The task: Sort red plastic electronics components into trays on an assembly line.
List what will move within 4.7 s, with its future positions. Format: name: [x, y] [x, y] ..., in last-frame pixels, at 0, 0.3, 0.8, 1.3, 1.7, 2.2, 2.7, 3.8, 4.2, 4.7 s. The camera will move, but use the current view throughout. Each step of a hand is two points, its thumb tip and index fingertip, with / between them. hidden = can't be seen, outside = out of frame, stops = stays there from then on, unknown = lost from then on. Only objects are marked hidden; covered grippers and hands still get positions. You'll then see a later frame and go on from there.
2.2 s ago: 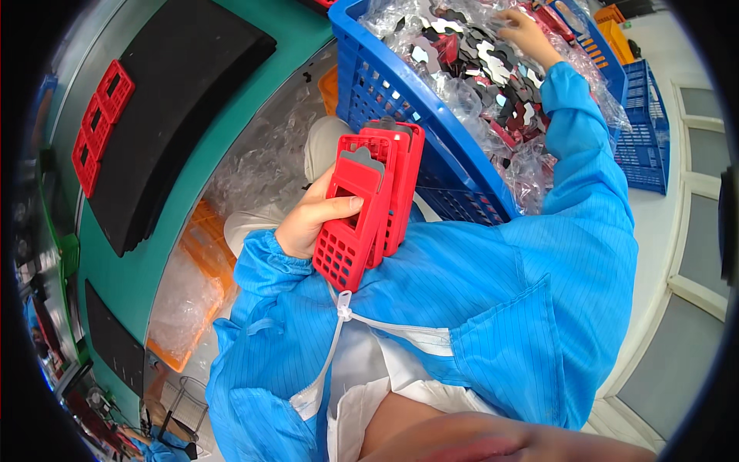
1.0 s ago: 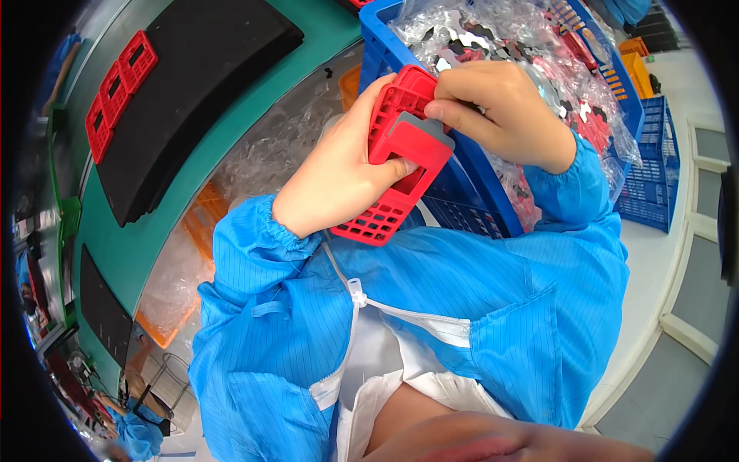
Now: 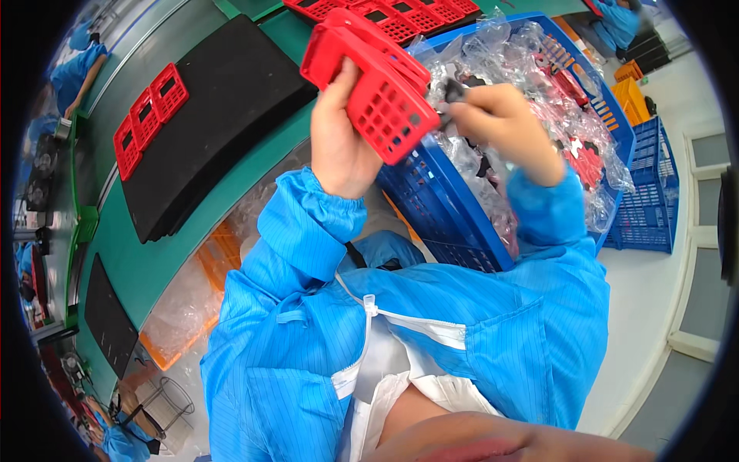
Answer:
red plastic keypad casing: [390, 52] [411, 51] [408, 79] [166, 131] [174, 80] [173, 87] stops
red plastic keypad casing: [369, 92] [382, 88] [371, 115] [310, 155] [228, 248] [173, 296] [183, 304] [134, 183] [125, 184] [123, 192]
red plastic keypad casing: [381, 61] [407, 61] [384, 101] [175, 229] [112, 331] [140, 299] [151, 305] [115, 193] [115, 195] [135, 187]
red plastic keypad casing: hidden hidden hidden hidden hidden [267, 17] [260, 14] [203, 58] stops
left hand: [337, 62]/[371, 47] [352, 58]/[381, 47] [353, 84]/[384, 70] [278, 137]/[282, 106] [205, 228]/[201, 197] [156, 288]/[148, 267] [169, 297]/[160, 277] [118, 175]/[122, 164] [104, 196]/[111, 182] [125, 207]/[109, 194]
right hand: [457, 107]/[464, 119] [451, 108]/[452, 115] [497, 84]/[495, 82] [283, 65]/[288, 46] [203, 52]/[232, 23] [271, 10]/[264, 3] [195, 4]/outside [203, 79]/[200, 69] [167, 133]/[171, 127] [188, 117]/[181, 104]

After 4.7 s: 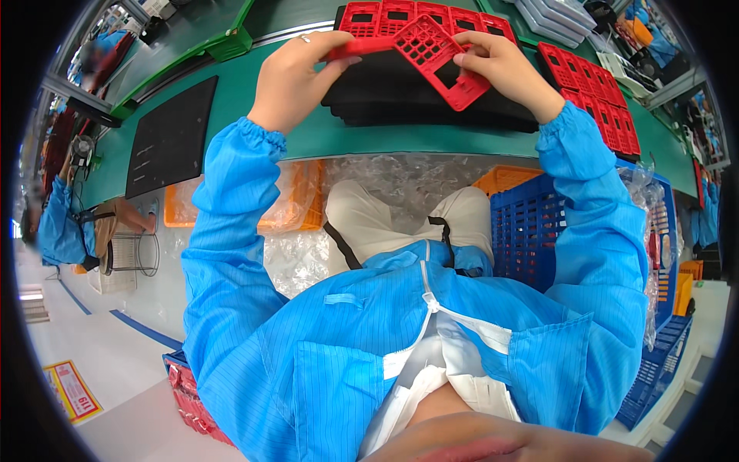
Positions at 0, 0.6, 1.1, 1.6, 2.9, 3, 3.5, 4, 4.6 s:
red plastic keypad casing: [358, 47] [356, 85] [352, 78] [362, 65] [350, 71] [360, 66] [353, 74] stops
red plastic keypad casing: [442, 62] [437, 78] [408, 76] [422, 76] [403, 65] [416, 62] [400, 74] stops
left hand: [351, 59]/[348, 34] [342, 121]/[340, 104] [353, 118]/[352, 87] [359, 108]/[365, 76] [365, 123]/[355, 81] [371, 124]/[363, 83] [350, 108]/[356, 95] [428, 355]/[475, 344] [526, 343]/[561, 356]
right hand: [457, 58]/[449, 43] [434, 115]/[431, 86] [419, 109]/[411, 86] [432, 111]/[426, 89] [427, 103]/[399, 72] [433, 102]/[407, 70] [408, 108]/[395, 86] [501, 188]/[493, 154] [639, 263]/[641, 255]

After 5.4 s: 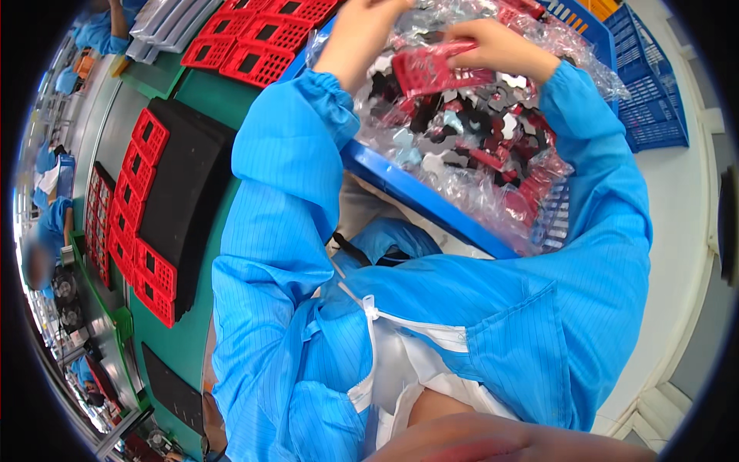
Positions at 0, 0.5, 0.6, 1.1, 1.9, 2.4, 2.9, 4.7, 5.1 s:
red plastic keypad casing: [441, 67] [446, 34] [444, 23] [432, 15] [466, 47] [449, 30] [301, 61] hidden hidden
red plastic keypad casing: [445, 79] [445, 50] [444, 40] [433, 34] [463, 60] [458, 44] [470, 5] hidden hidden
clear plastic bag: [439, 69] [456, 34] [481, 26] hidden hidden hidden hidden hidden hidden
left hand: [403, 2]/outside [412, 2]/[416, 8] [407, 2]/[415, 5] [398, 1]/[400, 1] [423, 19]/[425, 19] [447, 19]/[443, 13] [307, 113]/[299, 86] unknown
right hand: [454, 69]/[445, 52] [488, 14]/[481, 24] outside/[484, 7] [493, 35]/[495, 32] [471, 52]/[458, 38] [462, 17]/[451, 12] [475, 15]/outside [171, 218]/[146, 193] [248, 176]/[219, 149]

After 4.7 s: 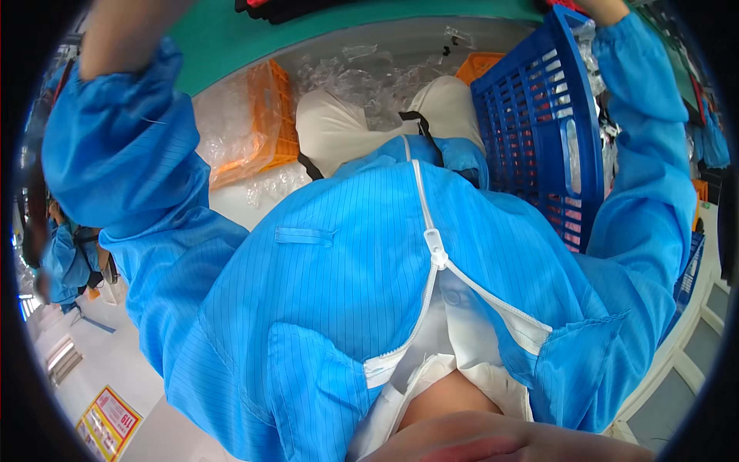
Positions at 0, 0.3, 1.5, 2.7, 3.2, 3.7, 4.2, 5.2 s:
right hand: outside [496, 7]/outside [506, 7]/outside [510, 9]/outside [510, 7]/outside [509, 12]/outside [517, 14]/outside [679, 114]/[681, 111]

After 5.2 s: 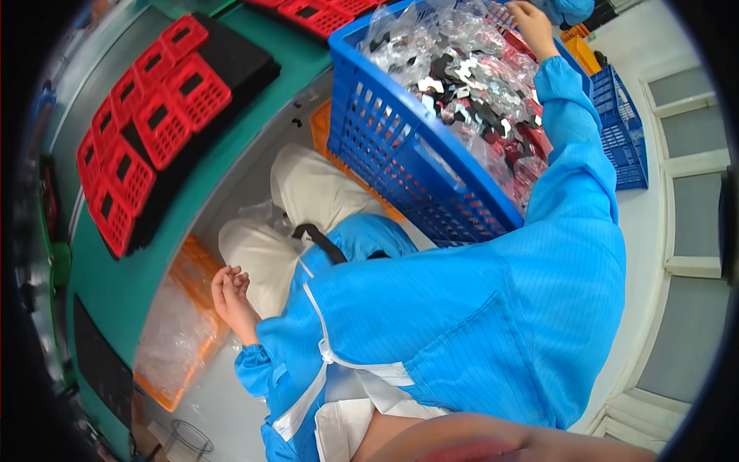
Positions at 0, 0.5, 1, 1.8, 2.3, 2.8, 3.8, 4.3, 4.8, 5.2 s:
red plastic keypad casing: hidden hidden hidden hidden hidden [481, 53] [471, 50] [506, 46] [445, 51] hidden
red plastic keypad casing: hidden hidden hidden hidden hidden [482, 59] [474, 54] [502, 52] [448, 56] hidden
large blue crate of bagged parts: [450, 115] [450, 115] [450, 115] [450, 115] [450, 115] [450, 115] [450, 115] [450, 115] [450, 115] [453, 187]
clear plastic bag: hidden hidden hidden hidden hidden [480, 53] [470, 89] hidden hidden hidden
left hand: [224, 272]/[229, 264] [259, 199]/[265, 195] [282, 181]/[287, 175] [269, 188]/[275, 180] [264, 180]/[270, 174] [380, 119]/[386, 102] [478, 83]/[468, 64] [465, 68]/[439, 39] [456, 46]/[447, 43] [448, 51]/[443, 34]
right hand: [512, 10]/[513, 4] [451, 44]/[455, 38] [449, 31]/[452, 15] [459, 66]/[450, 46] [448, 56]/[442, 30] [496, 55]/[483, 42] [481, 17]/[471, 16] [524, 18]/[518, 18] [497, 127]/[497, 123] [489, 179]/[489, 187]

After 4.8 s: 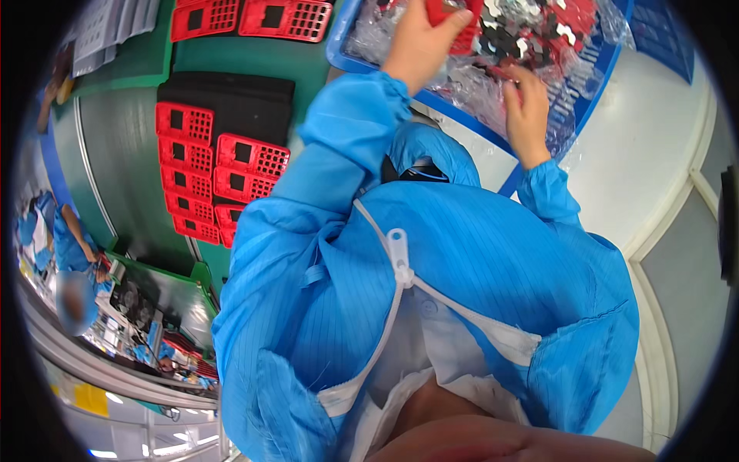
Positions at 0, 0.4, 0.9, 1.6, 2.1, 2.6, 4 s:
red plastic keypad casing: [454, 17] hidden hidden [509, 36] [529, 53] [500, 26] [296, 254]
red plastic keypad casing: [458, 25] hidden hidden [486, 28] [526, 48] [498, 13] [293, 43]
large blue crate of bagged parts: [485, 46] [480, 81] [465, 118] [511, 81] [516, 45] stops
left hand: [466, 16]/outside [457, 26]/outside [465, 34]/[456, 3] [505, 51]/[491, 16] [521, 54]/[512, 33] [477, 10]/[498, 8] [285, 257]/[274, 244]
right hand: [510, 84]/[512, 71] [504, 110]/[506, 109] [505, 112]/[508, 117] [533, 102]/[524, 96] [575, 37]/[571, 29] [517, 64]/[511, 67] [306, 51]/[302, 50]

